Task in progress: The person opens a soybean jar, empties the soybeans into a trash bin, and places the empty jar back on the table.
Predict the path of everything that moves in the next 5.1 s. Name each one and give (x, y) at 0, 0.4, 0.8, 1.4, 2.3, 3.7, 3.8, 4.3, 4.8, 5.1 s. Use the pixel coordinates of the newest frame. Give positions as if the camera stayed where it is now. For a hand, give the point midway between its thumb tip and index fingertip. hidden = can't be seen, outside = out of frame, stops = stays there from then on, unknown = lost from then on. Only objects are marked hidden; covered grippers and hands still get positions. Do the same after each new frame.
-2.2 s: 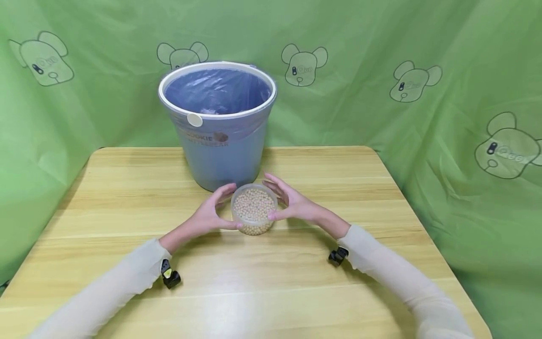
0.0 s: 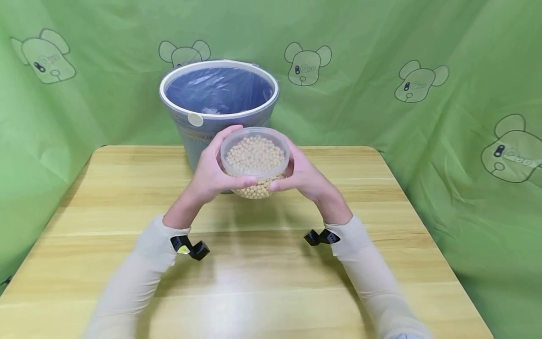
clear round plastic jar: (255, 169) (259, 167) (261, 169) (260, 169) (260, 184) (254, 170) (253, 169) (252, 183) (258, 159) (258, 161)
translucent round plastic lid: (255, 153) (259, 150) (261, 152) (260, 153) (259, 167) (252, 161) (251, 159) (251, 167) (257, 149) (253, 144)
left hand: (261, 154) (268, 149) (268, 153) (267, 155) (268, 164) (268, 158) (266, 156) (259, 164) (269, 149) (262, 144)
right hand: (279, 157) (276, 161) (278, 160) (278, 162) (278, 173) (268, 171) (267, 170) (272, 172) (274, 160) (274, 161)

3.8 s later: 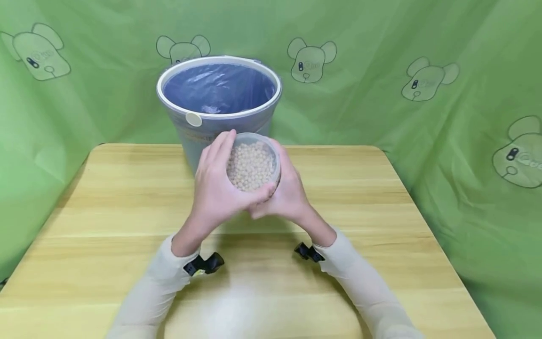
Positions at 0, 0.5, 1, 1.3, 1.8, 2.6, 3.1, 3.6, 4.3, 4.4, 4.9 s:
clear round plastic jar: (253, 171) (252, 186) (259, 161) (259, 162) (259, 161) (260, 163) (264, 164) (265, 166) stops
translucent round plastic lid: (252, 162) (254, 171) (260, 153) (255, 149) (214, 139) (124, 150) (145, 175) (157, 189) (161, 191) (162, 190) (151, 196)
left hand: (267, 159) (260, 167) (270, 151) (263, 146) (222, 131) (156, 135) (165, 161) (173, 173) (177, 181) (177, 182) (174, 160)
right hand: (268, 173) (273, 174) (276, 162) (276, 162) (277, 160) (282, 160) (286, 161) stops

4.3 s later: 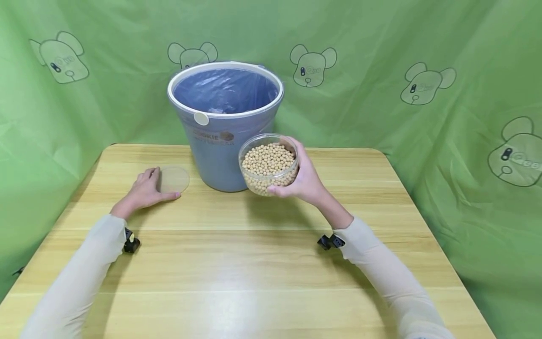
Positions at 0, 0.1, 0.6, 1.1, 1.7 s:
clear round plastic jar: (268, 166) (269, 165) (270, 164) (272, 164) (286, 158)
left hand: (183, 180) (183, 180) (181, 159) (204, 118) (230, 117)
right hand: (289, 162) (289, 162) (290, 161) (291, 160) (305, 156)

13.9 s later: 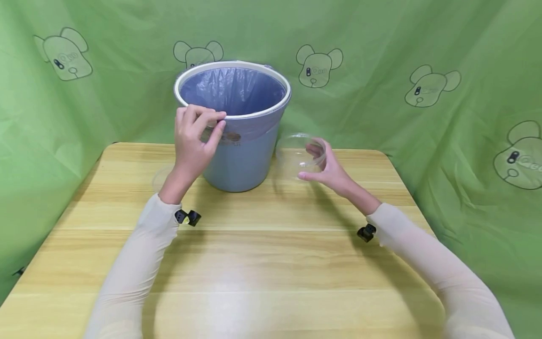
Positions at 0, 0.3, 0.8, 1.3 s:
clear round plastic jar: (301, 158) (295, 172) (289, 183) hidden
right hand: (320, 155) (313, 167) (308, 176) unknown

